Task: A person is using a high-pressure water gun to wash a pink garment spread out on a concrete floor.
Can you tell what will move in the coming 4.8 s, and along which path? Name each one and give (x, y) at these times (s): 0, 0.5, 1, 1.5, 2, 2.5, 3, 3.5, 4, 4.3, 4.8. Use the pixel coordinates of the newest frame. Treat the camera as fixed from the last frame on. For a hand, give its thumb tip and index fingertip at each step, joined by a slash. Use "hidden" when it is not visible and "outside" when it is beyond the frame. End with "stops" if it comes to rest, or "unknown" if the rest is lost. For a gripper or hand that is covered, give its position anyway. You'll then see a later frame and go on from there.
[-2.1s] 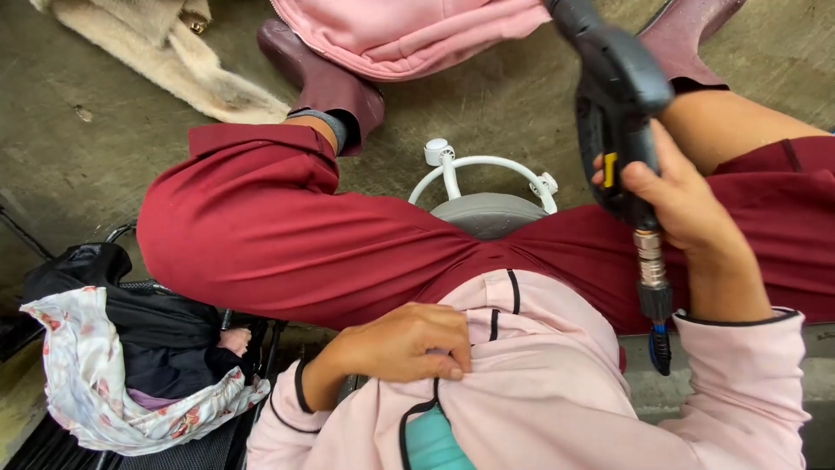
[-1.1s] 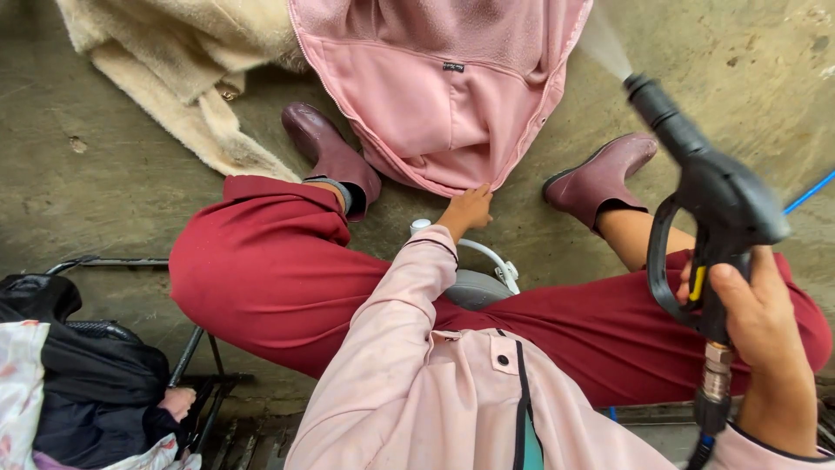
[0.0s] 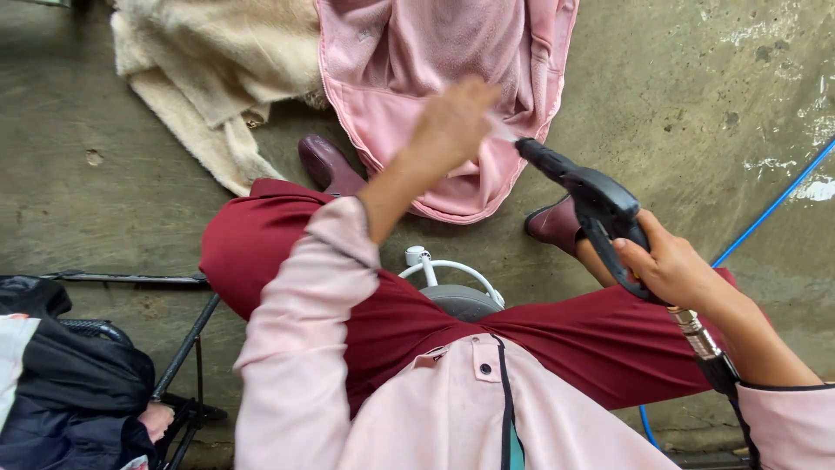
black pressure washer gun: (600, 202) (583, 214) (618, 223) (543, 271) (569, 277) (525, 295) (559, 277) (565, 276) (607, 248) (626, 243) (593, 198)
left hand: (485, 123)/(496, 93) (394, 86)/(403, 53) (399, 103)/(407, 72) (415, 98)/(419, 67) (414, 105)/(419, 71) (413, 106)/(420, 72) (406, 96)/(414, 61) (408, 93)/(415, 63) (403, 80)/(406, 49) (395, 94)/(403, 60) (392, 87)/(395, 50)
right hand: (620, 245)/(620, 231) (607, 253)/(605, 257) (636, 258)/(639, 250) (566, 313)/(566, 280) (587, 316)/(594, 292) (556, 338)/(552, 301) (587, 325)/(589, 317) (589, 321)/(591, 314) (627, 292)/(629, 269) (642, 280)/(648, 272) (610, 229)/(614, 238)

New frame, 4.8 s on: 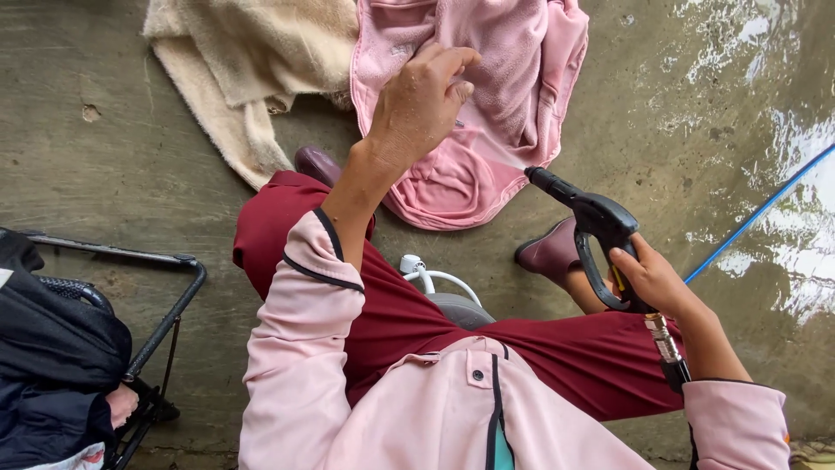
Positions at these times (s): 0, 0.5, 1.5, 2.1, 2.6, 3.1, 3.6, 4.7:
black pressure washer gun: (600, 222) (575, 206) (562, 246) (544, 265) (522, 254) (510, 243) (520, 237) (597, 241)
left hand: (464, 90)/(476, 59) (465, 94)/(480, 59) (457, 98)/(475, 63) (460, 99)/(472, 63) (449, 98)/(470, 64) (447, 99)/(468, 67) (450, 105)/(466, 67) (447, 113)/(467, 77)
right hand: (613, 251)/(615, 259) (595, 240)/(591, 242) (578, 275)/(575, 270) (558, 289)/(551, 277) (539, 285)/(536, 291) (522, 273)/(518, 273) (528, 266)/(527, 267) (605, 268)/(611, 268)

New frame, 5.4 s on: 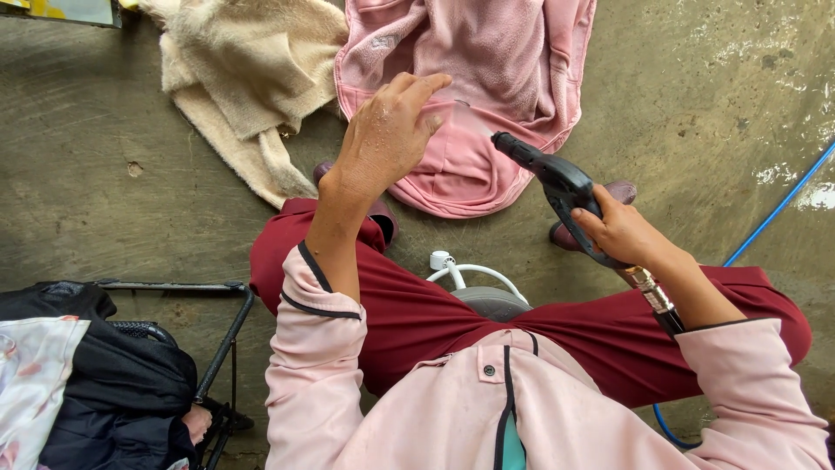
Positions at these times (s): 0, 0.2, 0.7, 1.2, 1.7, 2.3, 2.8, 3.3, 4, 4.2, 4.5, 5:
black pressure washer gun: (564, 183) (546, 174) (484, 171) (566, 227) (545, 258) (532, 248) (618, 258) (570, 263) (518, 255) (540, 255) (520, 257) (607, 252)
left hand: (443, 115)/(447, 78) (428, 122)/(451, 78) (428, 122)/(447, 80) (430, 124)/(445, 85) (425, 127)/(448, 88) (426, 129)/(447, 89) (436, 132)/(449, 90) (435, 133)/(448, 90) (437, 134)/(449, 88) (430, 133)/(448, 91) (438, 138)/(449, 94) (439, 140)/(451, 97)
right hand: (575, 213)/(578, 209) (559, 207)/(560, 194) (499, 205)/(501, 189) (579, 255)/(579, 243) (564, 290)/(567, 274) (551, 281)/(552, 254) (632, 283)/(631, 270) (588, 295)/(594, 280) (538, 287)/(544, 283) (558, 284)/(565, 284) (539, 287)/(540, 281) (622, 277)/(619, 267)

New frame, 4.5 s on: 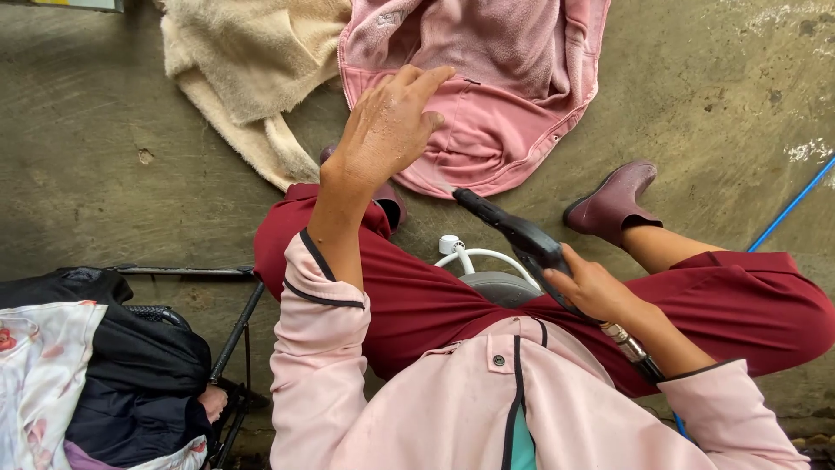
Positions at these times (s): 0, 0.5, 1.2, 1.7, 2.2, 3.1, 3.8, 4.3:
black pressure washer gun: (528, 243) (622, 237) (585, 259) (585, 247) (560, 258) (636, 207) (690, 178) (679, 181)
pink hooded jacket: (476, 72) (476, 72) (476, 72) (476, 72) (476, 72) (476, 72) (484, 23) (478, 27)
left hand: (441, 120)/(451, 72) (442, 122)/(454, 75) (442, 122)/(455, 78) (442, 125)/(453, 81) (439, 123)/(450, 85) (448, 130)/(463, 84) (516, 181)/(509, 155) (538, 191)/(513, 184)
right hand: (548, 273)/(550, 267) (636, 263)/(634, 252) (612, 299)/(614, 261) (613, 293)/(618, 252) (586, 301)/(591, 261) (645, 237)/(643, 241) (684, 207)/(678, 206) (679, 207)/(670, 210)

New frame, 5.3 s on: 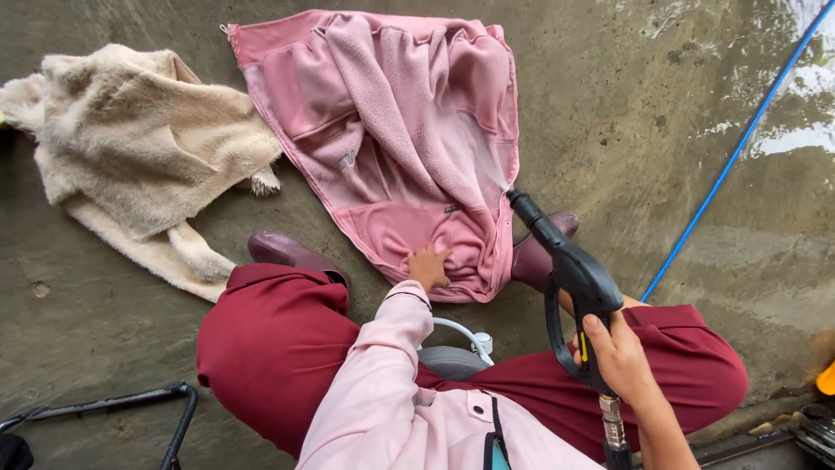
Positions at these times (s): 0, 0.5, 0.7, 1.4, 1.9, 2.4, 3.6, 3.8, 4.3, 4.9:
black pressure washer gun: (581, 281) (558, 276) (553, 293) (520, 288) (516, 274) (613, 225) (529, 228) stops
pink hooded jacket: (398, 144) (408, 162) (408, 163) (410, 171) (406, 176) (417, 173) (415, 190) (419, 200) (462, 81) outside
left hand: (448, 282)/(451, 250) (446, 274)/(443, 263) (434, 272)/(435, 258) (436, 293)/(436, 262) (440, 290)/(434, 264) (346, 161)/(349, 153) (340, 174)/(304, 141) (383, 200)/(352, 169) (463, 89)/(440, 59) (282, 63)/(256, 51)
right hand: (589, 317)/(587, 314) (564, 317)/(557, 335) (563, 331)/(563, 330) (527, 322)/(527, 322) (529, 303)/(530, 307) (608, 235)/(620, 229) (459, 133)/(464, 107) (429, 209)/(427, 164) (499, 118)/(503, 91) (686, 42)/(664, 56)

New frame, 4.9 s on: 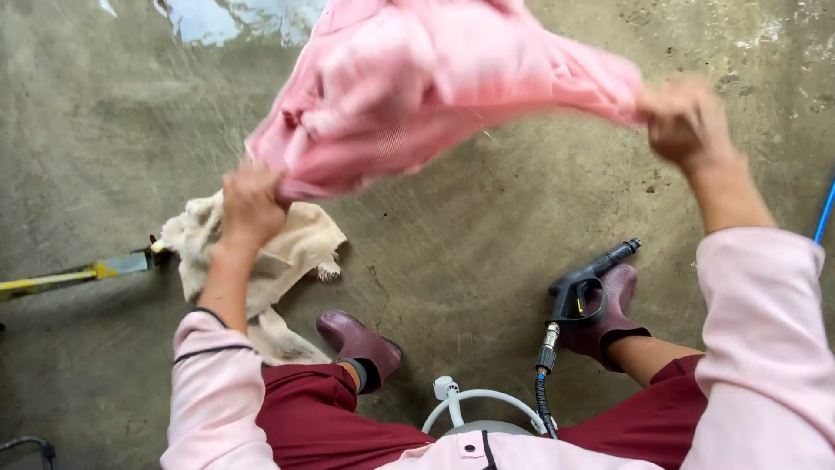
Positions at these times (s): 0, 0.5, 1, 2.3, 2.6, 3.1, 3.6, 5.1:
black pressure washer gun: (581, 282) (581, 282) (581, 282) outside (830, 214) outside (741, 256) (667, 298)
pink hooded jacket: (424, 85) (446, 159) (451, 214) (409, 245) stops
left hand: (298, 189)/(282, 185) (300, 277)/(295, 267) (285, 320)/(304, 306) (320, 297)/(333, 262) (358, 286)/(372, 249) (358, 278)/(371, 239) (361, 283)/(371, 239) (358, 307)/(360, 268)
right hand: (651, 95)/(636, 110) (636, 206)/(654, 212) (682, 275)/(682, 263) outside (821, 332)/outside outside/(812, 381) (726, 391)/(713, 333) (674, 340)/(682, 308)

